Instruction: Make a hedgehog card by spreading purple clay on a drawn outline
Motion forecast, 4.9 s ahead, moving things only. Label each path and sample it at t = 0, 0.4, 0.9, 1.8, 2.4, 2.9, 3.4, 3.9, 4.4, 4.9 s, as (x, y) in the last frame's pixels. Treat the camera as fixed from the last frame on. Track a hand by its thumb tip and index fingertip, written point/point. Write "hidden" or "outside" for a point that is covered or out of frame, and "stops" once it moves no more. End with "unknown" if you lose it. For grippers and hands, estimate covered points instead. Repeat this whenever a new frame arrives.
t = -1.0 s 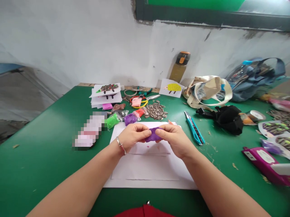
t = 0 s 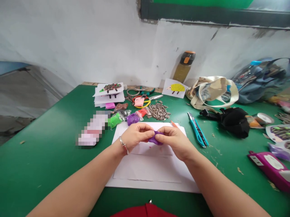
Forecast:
flattened piece of purple clay: (156, 137) (156, 136) (158, 137) (158, 138) (157, 136) (156, 135) (156, 134) (157, 134) (156, 133) (155, 131)
left hand: (158, 133)/(154, 132) (158, 135)/(154, 135) (158, 131)/(155, 133) (157, 132)/(154, 136) (157, 129)/(154, 130) (157, 133)/(155, 127) (157, 136)/(156, 125) (159, 138)/(157, 125) (160, 139)/(157, 124) (158, 134)/(155, 123)
right hand: (155, 135)/(156, 137) (156, 134)/(158, 137) (155, 135)/(159, 141) (156, 132)/(158, 136) (157, 132)/(156, 134) (157, 132)/(156, 132) stops

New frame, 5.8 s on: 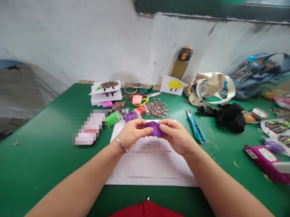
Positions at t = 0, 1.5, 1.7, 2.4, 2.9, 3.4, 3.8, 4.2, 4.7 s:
flattened piece of purple clay: (155, 129) (153, 132) (152, 135) (151, 135) (150, 132) (150, 130) (151, 130) (150, 131) (152, 134)
left hand: (155, 130)/(152, 128) (156, 127)/(154, 129) (157, 131)/(154, 133) (156, 129)/(154, 133) (155, 125)/(152, 132) (154, 124)/(152, 129) (154, 125)/(152, 130) (154, 123)/(152, 130) (156, 128)/(154, 132)
right hand: (159, 126)/(157, 125) (156, 128)/(158, 131) (155, 129)/(157, 132) (154, 132)/(158, 136) (153, 132)/(153, 133) (153, 131)/(152, 131) (152, 134)/(155, 137) (155, 128)/(154, 132) (157, 127)/(155, 127)

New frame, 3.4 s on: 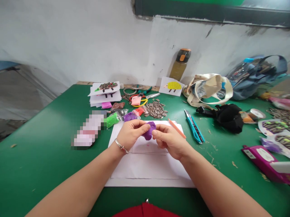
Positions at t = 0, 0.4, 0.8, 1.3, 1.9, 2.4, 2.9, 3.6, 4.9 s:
flattened piece of purple clay: (149, 131) (150, 132) (149, 132) (151, 135) (150, 139) (152, 136) (152, 133) (150, 139) (146, 140)
left hand: (153, 125)/(151, 130) (153, 126)/(151, 131) (153, 124)/(151, 131) (155, 130)/(153, 133) (155, 133)/(152, 133) (155, 130)/(151, 134) (153, 126)/(151, 126) (146, 133)/(146, 132) (141, 135)/(143, 133)
right hand: (152, 132)/(151, 132) (151, 135)/(154, 138) (153, 129)/(153, 133) (156, 128)/(154, 129) (154, 130)/(155, 130) (155, 130)/(157, 133) (156, 127)/(156, 132) (156, 134)/(158, 140) (153, 137)/(153, 143)

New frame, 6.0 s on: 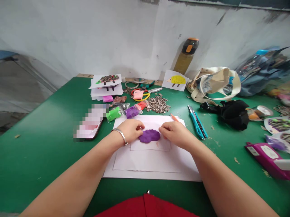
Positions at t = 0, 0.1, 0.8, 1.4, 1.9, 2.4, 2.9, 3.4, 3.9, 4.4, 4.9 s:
flattened piece of purple clay: (150, 136) (149, 136) (150, 136) (154, 134) (153, 130) (153, 129) (155, 135) (154, 133) (155, 134) (155, 134) (152, 128)
left hand: (141, 132)/(144, 129) (142, 132)/(144, 129) (146, 129)/(149, 127) (151, 134)/(152, 132) (153, 131)/(153, 130) (154, 130)/(151, 132) (158, 135)/(157, 138) (160, 129)/(158, 137) (161, 131)/(160, 139) (163, 131)/(160, 139) (158, 124)/(157, 130)
right hand: (160, 129)/(167, 137) (161, 129)/(165, 137) (157, 131)/(153, 132) (158, 125)/(156, 125) (158, 126)/(157, 124) (162, 121)/(159, 112) (162, 126)/(154, 125) (159, 123)/(158, 114) (159, 124)/(159, 130) (159, 123)/(157, 125) (160, 118)/(156, 124)

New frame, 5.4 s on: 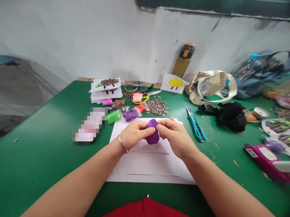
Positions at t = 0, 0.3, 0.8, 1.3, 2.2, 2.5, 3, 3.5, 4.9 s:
flattened piece of purple clay: (153, 132) (151, 129) (150, 129) (151, 129) (148, 127) (146, 125) (146, 125) (145, 125) (149, 130)
left hand: (159, 129)/(158, 135) (156, 124)/(155, 127) (155, 125)/(153, 129) (156, 126)/(155, 124) (152, 124)/(151, 122) (150, 121)/(149, 119) (150, 121)/(149, 119) (149, 121)/(149, 119) (156, 127)/(155, 126)
right hand: (157, 125)/(156, 125) (156, 124)/(156, 131) (154, 126)/(155, 131) (155, 125)/(158, 134) (151, 132)/(156, 136) (151, 132)/(150, 132) (149, 133)/(150, 137) (147, 135)/(147, 138) (159, 122)/(151, 130)

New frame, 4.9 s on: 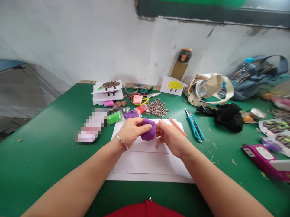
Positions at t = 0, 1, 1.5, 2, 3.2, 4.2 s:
flattened piece of purple clay: (149, 130) (152, 136) (151, 139) stops
left hand: (156, 127)/(155, 126) (152, 134)/(151, 127) (145, 133)/(147, 128) (143, 133)/(145, 129) (142, 131)/(144, 128) (143, 132)/(143, 133)
right hand: (158, 122)/(151, 130) (156, 130)/(157, 132) (159, 134)/(159, 140) stops

